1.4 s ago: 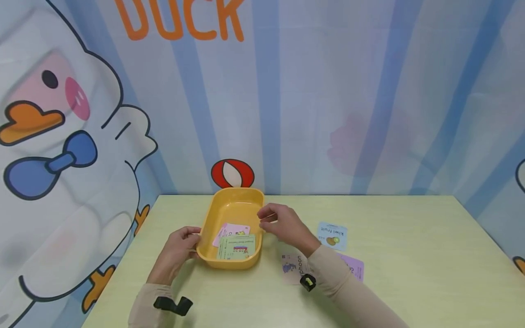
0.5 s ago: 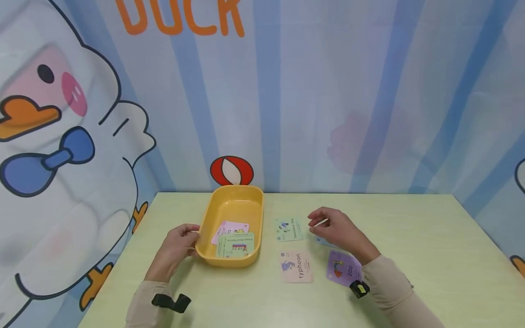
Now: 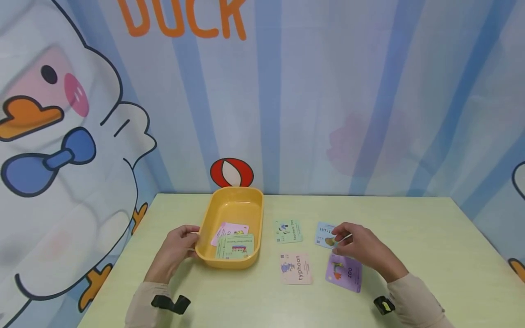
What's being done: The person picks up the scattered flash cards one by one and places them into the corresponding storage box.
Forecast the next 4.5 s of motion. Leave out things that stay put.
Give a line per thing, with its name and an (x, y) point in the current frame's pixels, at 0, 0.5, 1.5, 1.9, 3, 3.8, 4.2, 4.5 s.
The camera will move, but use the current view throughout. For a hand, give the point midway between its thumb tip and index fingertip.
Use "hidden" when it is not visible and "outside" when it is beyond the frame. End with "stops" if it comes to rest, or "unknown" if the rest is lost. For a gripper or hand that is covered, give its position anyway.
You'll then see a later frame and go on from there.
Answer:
purple zoo flash card: (345, 272) (345, 272) (344, 272) (345, 272) (345, 269) (339, 253) (337, 246) (333, 241)
right hand: (326, 238) (337, 253) (339, 261) (340, 261) (342, 253) (333, 235) (333, 229) (330, 224)

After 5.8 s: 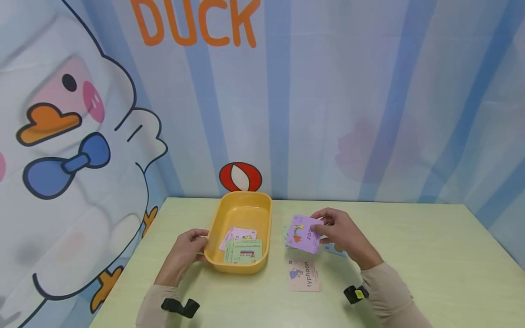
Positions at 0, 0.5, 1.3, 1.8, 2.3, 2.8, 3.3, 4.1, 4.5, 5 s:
purple zoo flash card: (305, 234) (289, 233) (277, 230) (268, 231) (259, 230) (256, 231) (252, 233) (252, 236) (253, 238) (249, 248)
right hand: (307, 219) (292, 218) (280, 215) (272, 216) (264, 215) (260, 216) (257, 217) (257, 220) (258, 221) (262, 218)

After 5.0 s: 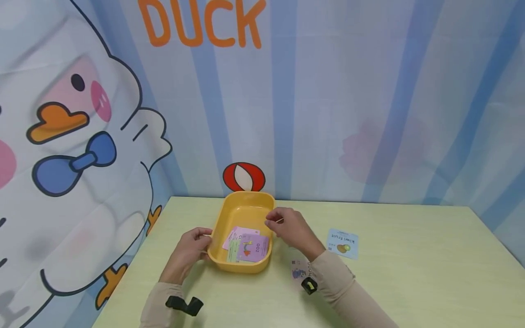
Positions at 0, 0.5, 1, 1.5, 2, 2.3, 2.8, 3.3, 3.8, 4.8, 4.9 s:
right hand: (265, 218) (278, 218) (289, 220) (310, 219) (330, 221) (338, 224) (341, 229) (338, 235) stops

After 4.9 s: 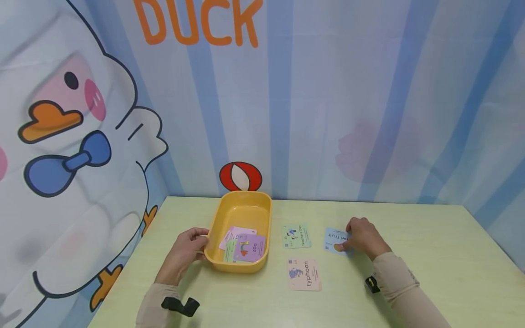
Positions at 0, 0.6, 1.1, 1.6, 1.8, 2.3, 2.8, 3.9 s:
right hand: (336, 234) (336, 234) (336, 234) (336, 234) (337, 234) (336, 234) (338, 231) (336, 221)

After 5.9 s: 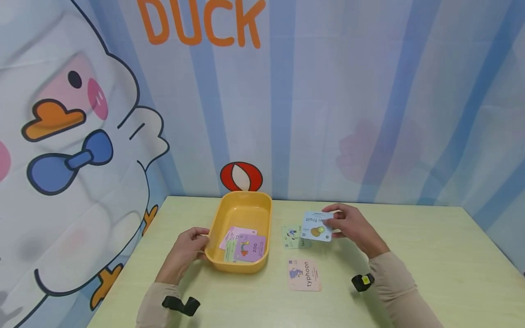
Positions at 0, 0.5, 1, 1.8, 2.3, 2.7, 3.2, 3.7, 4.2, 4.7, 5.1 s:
blue kiwi fruit flash card: (317, 226) (306, 226) (294, 226) (286, 223) (276, 223) (268, 224) (259, 226) (254, 228) (250, 229) stops
right hand: (318, 212) (308, 213) (297, 212) (288, 209) (278, 209) (271, 210) (263, 211) (259, 214) (255, 216) stops

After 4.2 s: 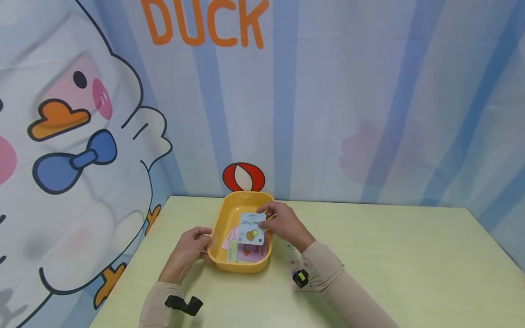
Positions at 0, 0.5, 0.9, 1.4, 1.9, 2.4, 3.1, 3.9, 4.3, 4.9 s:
blue kiwi fruit flash card: (252, 229) (250, 230) (250, 231) (254, 231) (246, 243) stops
right hand: (258, 216) (257, 216) (256, 218) (257, 217) (263, 214) (276, 215) (287, 219) (299, 244) (301, 255) (303, 265)

